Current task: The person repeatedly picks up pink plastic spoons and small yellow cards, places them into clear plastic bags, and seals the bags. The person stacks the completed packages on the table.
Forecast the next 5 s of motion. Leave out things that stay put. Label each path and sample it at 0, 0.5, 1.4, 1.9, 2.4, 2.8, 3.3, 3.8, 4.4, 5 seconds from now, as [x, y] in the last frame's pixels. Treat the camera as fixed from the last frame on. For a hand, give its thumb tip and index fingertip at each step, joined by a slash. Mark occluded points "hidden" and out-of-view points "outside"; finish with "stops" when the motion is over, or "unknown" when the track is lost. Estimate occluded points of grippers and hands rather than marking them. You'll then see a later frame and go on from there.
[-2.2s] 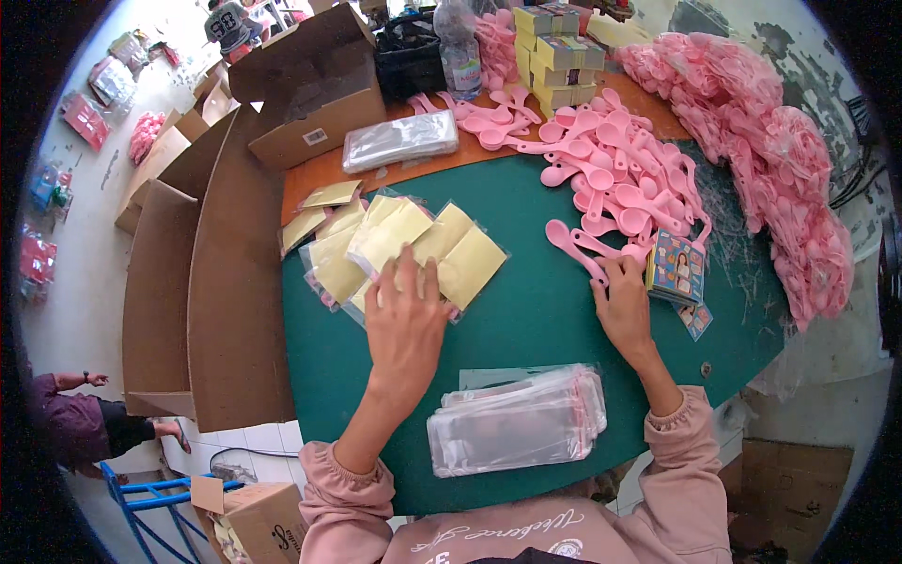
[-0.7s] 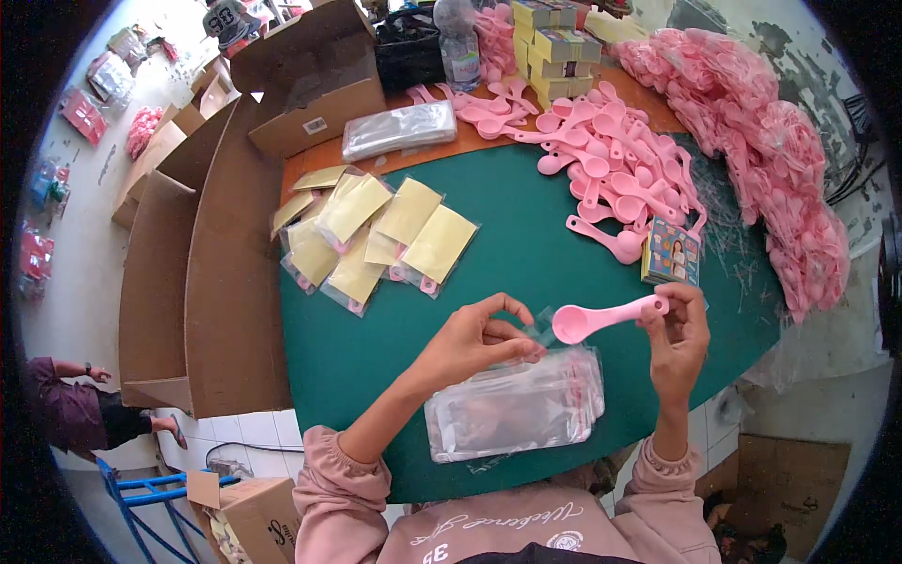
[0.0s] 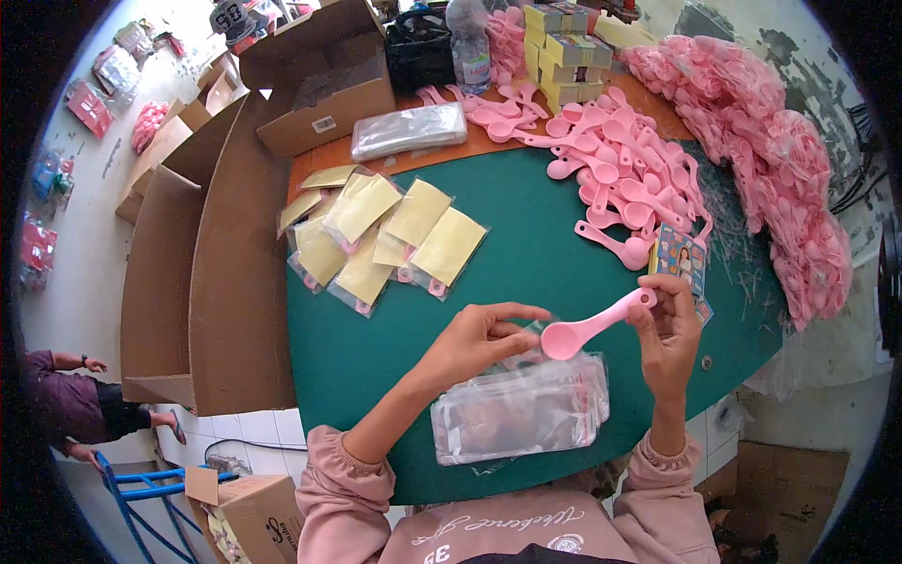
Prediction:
pink plastic spoon: [598, 323] [559, 343] [482, 331] [486, 335] [486, 349] [520, 349] [530, 320] [524, 286] [533, 280] [540, 276]
clear plastic bag: [521, 355] [531, 352] [516, 308] [513, 316] [511, 337] [519, 342] [540, 308] [533, 281] [527, 246] [530, 249]
picture card with yellow back: [681, 258] [681, 258] [685, 260] [570, 276] [564, 306] [536, 332] [530, 298] [524, 274] [526, 223] [529, 235]
left hand: [536, 342]/[542, 315] [546, 327]/[555, 314] [520, 277]/[538, 288] [523, 280]/[539, 298] [537, 304]/[547, 299] [548, 319]/[549, 266] [506, 334]/[526, 266] [499, 274]/[501, 230] [502, 278]/[494, 258] [507, 291]/[503, 257]
right hand: [630, 304]/[642, 283] [591, 316]/[606, 293] [705, 267]/[716, 263] [618, 270]/[613, 256] [587, 301]/[592, 298] [557, 332]/[565, 314] [566, 302]/[569, 300] [575, 298]/[557, 268] [548, 295]/[545, 259] [520, 317]/[527, 306]

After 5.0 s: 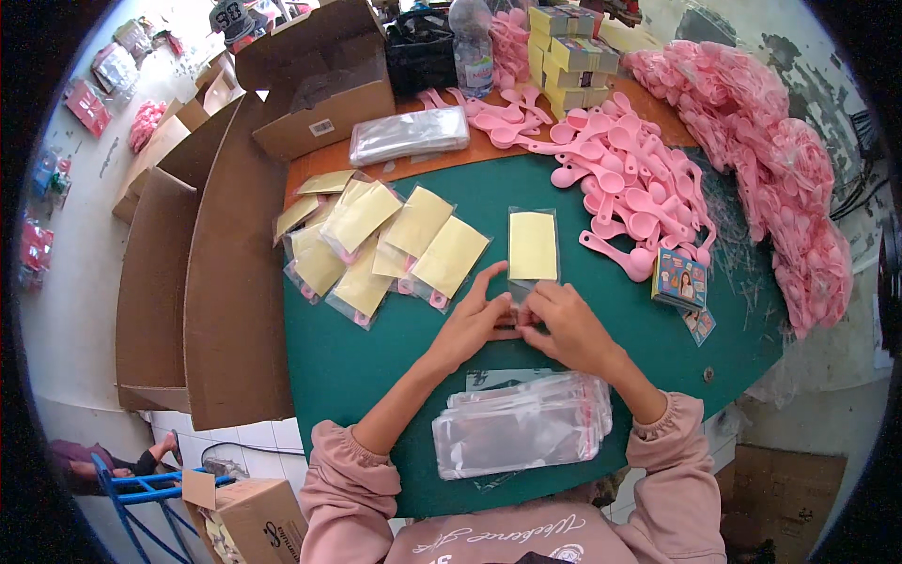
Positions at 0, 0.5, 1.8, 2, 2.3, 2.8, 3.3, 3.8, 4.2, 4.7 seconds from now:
pink plastic spoon: [543, 286] [541, 294] [553, 305] [554, 306] [517, 294] [424, 253] stops
pink plastic spoon: [616, 254] [616, 254] [616, 254] [616, 254] [616, 254] [616, 254] [606, 246] [604, 269] [572, 302] [549, 320]
clear plastic bag: [533, 259] [533, 268] [533, 269] [534, 269] [503, 253] [405, 219] stops
clear plastic bag: hidden hidden hidden hidden [518, 426] [516, 425] [522, 418] [538, 335] [539, 340] [536, 333]
picture card with yellow back: [533, 245] [533, 252] [533, 264] [534, 265] [503, 249] [405, 215] stops
left hand: [509, 302]/[504, 266] [506, 301]/[521, 292] [515, 300]/[509, 288] [518, 304]/[516, 286] [485, 288]/[490, 253] [549, 378]/[534, 362] [549, 389]/[543, 378] [536, 319]/[527, 307] [540, 318]/[537, 295] [535, 295]/[551, 313]
right hand: [522, 329]/[529, 318] [677, 239]/[680, 232] [562, 293]/[567, 289] [562, 295]/[561, 282] [581, 290]/[573, 273] [679, 240]/[675, 239] [597, 256]/[596, 234] [617, 258]/[617, 231] [591, 280]/[585, 260] [589, 291]/[585, 280]

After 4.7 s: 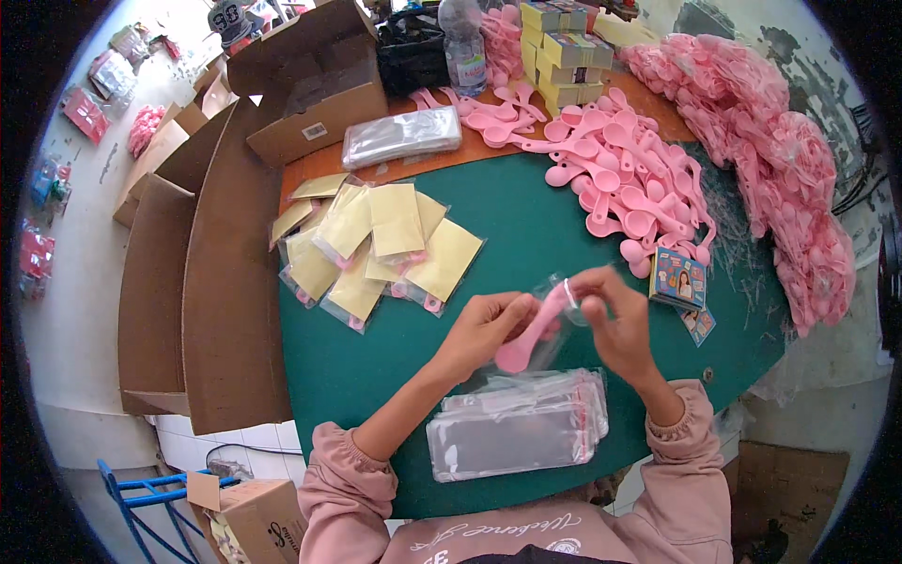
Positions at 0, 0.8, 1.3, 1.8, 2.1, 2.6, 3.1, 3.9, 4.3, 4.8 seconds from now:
pink plastic spoon: [536, 327] [484, 346] [484, 353] [519, 367] [524, 335] [551, 249] [551, 253] [545, 282] [541, 297] [548, 287]
clear plastic bag: [530, 336] [519, 324] [514, 339] [526, 358] [540, 324] [562, 254] [535, 236] [535, 259] [531, 267] [534, 271]
picture card with yellow back: [679, 276] [645, 252] [583, 313] [551, 338] [543, 317] [560, 250] [541, 216] [536, 245] stops
left hand: [528, 297]/[546, 315] [518, 291]/[532, 302] [527, 303]/[531, 315] [542, 346]/[545, 286] [509, 349]/[531, 282] [516, 291]/[495, 237] [491, 289]/[485, 264] [513, 302]/[507, 262] [504, 298]/[509, 265] [506, 305]/[529, 302]
right hand: [582, 294]/[579, 283] [675, 257]/[676, 252] [612, 306]/[618, 304] [563, 344]/[572, 325] [575, 319]/[590, 319] [580, 285]/[593, 276] [529, 302]/[528, 283] [526, 324]/[530, 310] [545, 353]/[549, 343] [588, 303]/[591, 263]

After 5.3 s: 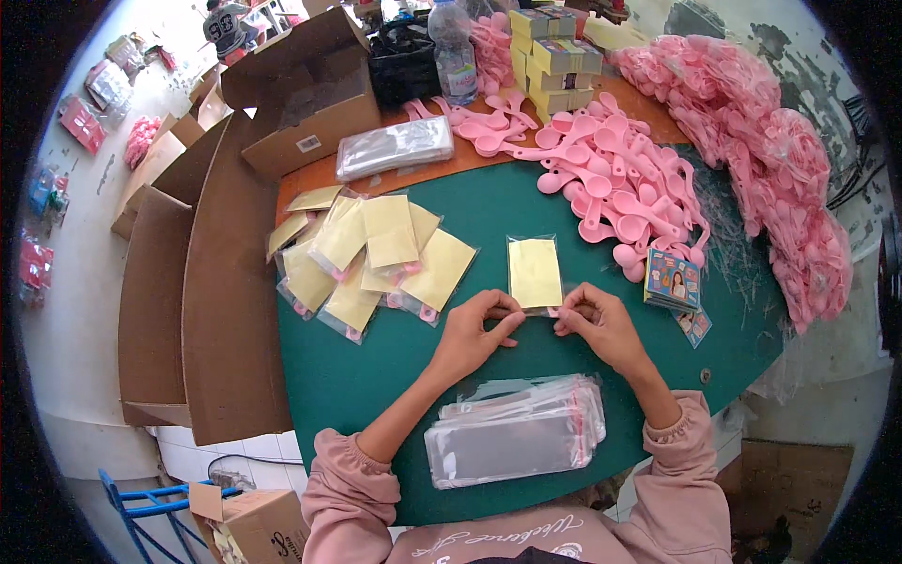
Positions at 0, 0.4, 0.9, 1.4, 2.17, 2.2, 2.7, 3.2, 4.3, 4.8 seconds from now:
pink plastic spoon: [554, 312] [553, 316] [551, 316] [432, 252] stops
pink plastic spoon: hidden hidden hidden [604, 215] [595, 366] [592, 377] [579, 300] [551, 303] [491, 337] [497, 332]
clear plastic bag: [534, 276] [534, 280] [529, 280] [423, 218] stops
clear plastic bag: hidden hidden [513, 435] [513, 435] [515, 423] [515, 423] [509, 348] [510, 340] [513, 314] [514, 315]
picture card with yellow back: [534, 272] [534, 277] [529, 277] [423, 215] stops
picture card with yellow back: [674, 278] [674, 278] [674, 278] [674, 278] [674, 278] [674, 278] [674, 278] [674, 278] [676, 274] [570, 282]
left hand: [520, 318]/[518, 311] [518, 316]/[507, 298] [518, 322]/[517, 293] [498, 349]/[492, 329] [537, 394]/[539, 383] [537, 391]/[538, 381] [523, 329]/[514, 315] [526, 312]/[527, 292] [516, 290]/[529, 303] [520, 286]/[527, 302]
right hand: [561, 311]/[564, 312] [561, 305]/[570, 298] [557, 308]/[556, 286] [600, 217]/[595, 201] [626, 296]/[596, 290] [616, 320]/[587, 317] [605, 275]/[590, 271] [577, 278]/[569, 258] [702, 284]/[710, 276] [608, 265]/[605, 254]

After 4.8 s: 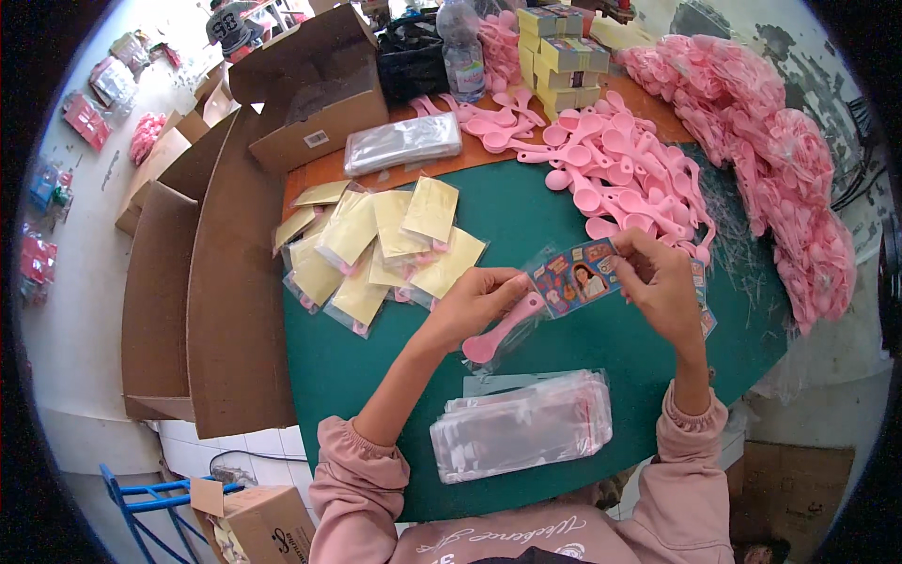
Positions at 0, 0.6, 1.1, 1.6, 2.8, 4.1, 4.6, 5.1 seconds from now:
pink plastic spoon: [503, 327] [499, 346] [502, 358] [536, 315] [540, 271] [543, 284] [549, 293] [549, 290]
clear plastic bag: [521, 310] [523, 338] [517, 345] [544, 303] [522, 249] [530, 262] stops
picture card with yellow back: [578, 276] [580, 314] [541, 332] [536, 296] [520, 235] [526, 244] stops
left hand: [527, 282]/[534, 297] [530, 313]/[532, 318] [549, 319]/[555, 294] [504, 329]/[527, 280] [517, 323]/[506, 258] [514, 304]/[533, 291] [518, 311]/[514, 307] [519, 298]/[508, 290]
right hand: [615, 261]/[612, 250] [606, 302]/[609, 296] [560, 333]/[561, 312] [576, 305]/[583, 301] [539, 325]/[540, 310] [558, 313]/[558, 288] [554, 292]/[562, 288] [554, 289]/[560, 279]

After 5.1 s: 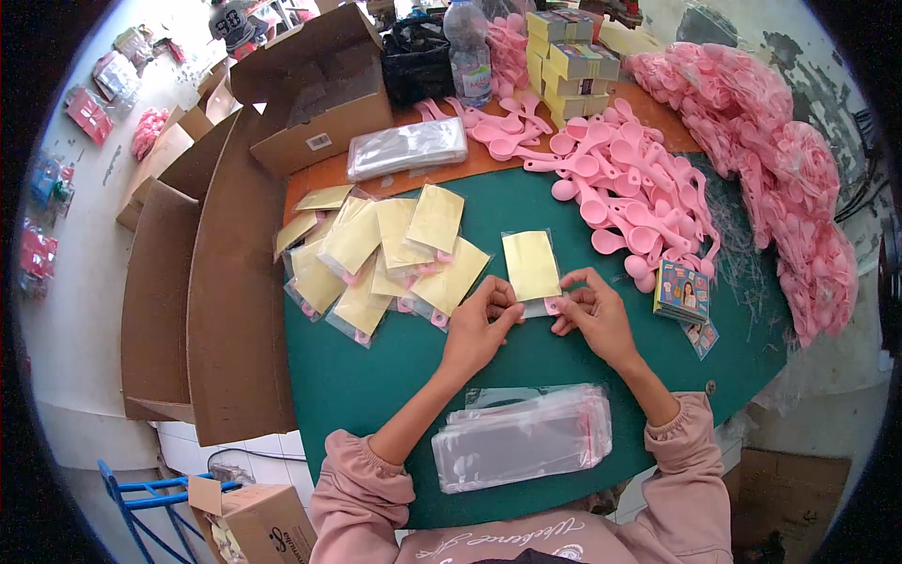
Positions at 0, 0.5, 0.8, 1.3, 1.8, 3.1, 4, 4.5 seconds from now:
pink plastic spoon: [552, 305] [481, 298] stops
pink plastic spoon: hidden [616, 181] [616, 198] [617, 299] [594, 296] [503, 352] [511, 362] [531, 372]
clear plastic bag: [533, 272] [475, 260] stops
clear plastic bag: [521, 440] [521, 440] [520, 439] [536, 403] [532, 370] [536, 326] [533, 347] [531, 374]
picture card with yellow back: [531, 265] [475, 253] stops
picture card with yellow back: [684, 289] [684, 289] [684, 289] [684, 289] [684, 289] [685, 285] [621, 302] [571, 347]
left hand: [521, 309]/[511, 301] [474, 308]/[463, 280] [556, 414]/[555, 387] [548, 389]/[556, 375] [543, 342]/[540, 338] [538, 296]/[552, 302] [554, 312]/[559, 324] [565, 344]/[555, 291]
right hand: [557, 301]/[563, 291] [589, 189]/[599, 180] [620, 210]/[622, 210] [621, 271]/[617, 261] [614, 282]/[621, 259] [707, 288]/[717, 280] [651, 295]/[652, 284] [569, 351]/[574, 335]

